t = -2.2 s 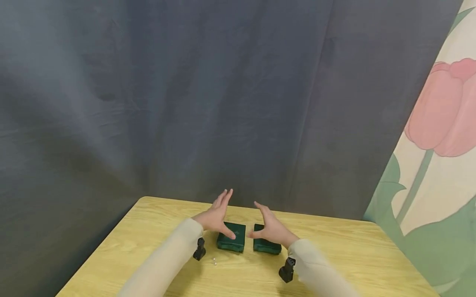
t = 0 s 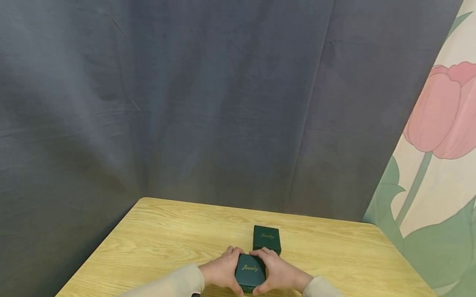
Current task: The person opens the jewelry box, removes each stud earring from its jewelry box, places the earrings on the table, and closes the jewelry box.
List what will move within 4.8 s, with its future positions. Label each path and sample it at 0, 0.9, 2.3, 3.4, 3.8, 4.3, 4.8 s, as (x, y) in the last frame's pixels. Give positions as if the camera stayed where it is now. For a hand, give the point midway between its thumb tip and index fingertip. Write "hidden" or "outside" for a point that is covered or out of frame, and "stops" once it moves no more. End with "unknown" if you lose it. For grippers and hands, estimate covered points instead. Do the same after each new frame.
left hand: (251, 273) (250, 273) (263, 276) (264, 277) (265, 280) (265, 282) (264, 278)
right hand: (254, 271) (269, 278) (266, 277) stops

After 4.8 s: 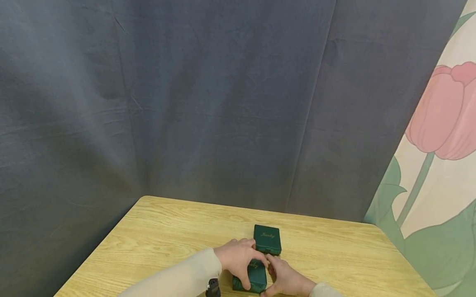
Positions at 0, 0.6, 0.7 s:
green jewelry box lid: (254, 271) (237, 204) (234, 195)
green jewelry box base with black lining: (249, 290) (248, 274) (248, 274)
left hand: (264, 277) (248, 205) (244, 195)

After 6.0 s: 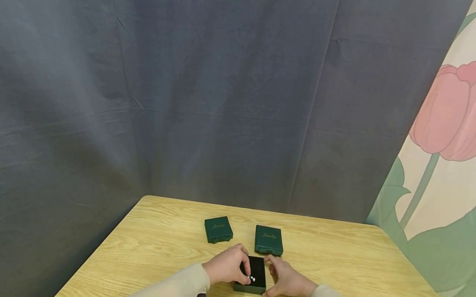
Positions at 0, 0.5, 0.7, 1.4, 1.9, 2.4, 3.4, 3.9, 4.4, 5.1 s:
pearl stud earring: (249, 277) (249, 277) (250, 276) (232, 222) (213, 248) (209, 254) stops
left hand: (255, 280) (254, 280) (254, 278) (238, 223) (220, 248) (214, 256) (235, 236) (264, 270) (259, 281) (258, 283)

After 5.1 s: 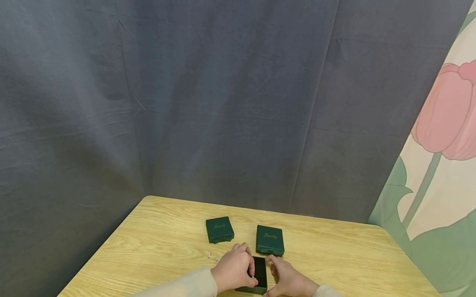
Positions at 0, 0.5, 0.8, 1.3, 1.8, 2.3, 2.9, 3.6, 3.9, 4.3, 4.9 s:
pearl stud earring: (254, 279) hidden hidden hidden (256, 278) (252, 258) (210, 235) (207, 251) stops
left hand: (259, 283) (260, 281) (259, 282) (260, 282) (260, 282) (256, 262) (215, 236) (211, 251) (210, 253) (213, 245) (233, 222)

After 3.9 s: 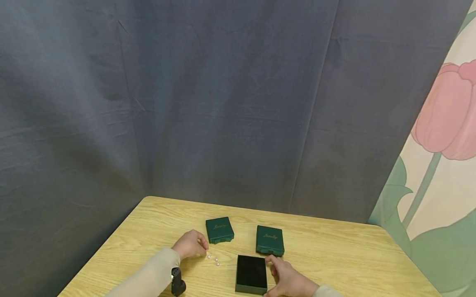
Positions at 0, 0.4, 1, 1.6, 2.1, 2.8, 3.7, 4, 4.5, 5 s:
green jewelry box lid: (219, 229) (219, 229) (219, 229) (224, 231) (227, 228) (257, 259) (256, 272) stops
left hand: (210, 253) (213, 245) (233, 222) (232, 230) (234, 226) (266, 262) (265, 274) stops

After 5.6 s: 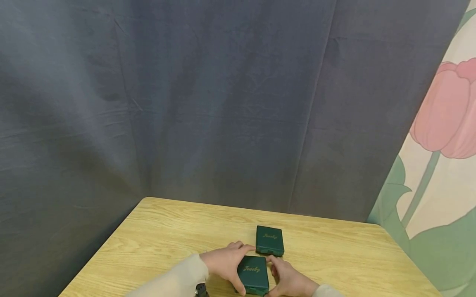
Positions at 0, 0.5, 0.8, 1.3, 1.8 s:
green jewelry box lid: (253, 272) (252, 273) (251, 271) (241, 222) (234, 227)
green jewelry box base with black lining: (252, 292) (252, 295) (250, 294) (240, 239) (234, 240)
left hand: (258, 269) (252, 274) (251, 271) (241, 225) (234, 228)
right hand: (268, 277) (268, 277) (266, 276) (259, 229) (252, 232)

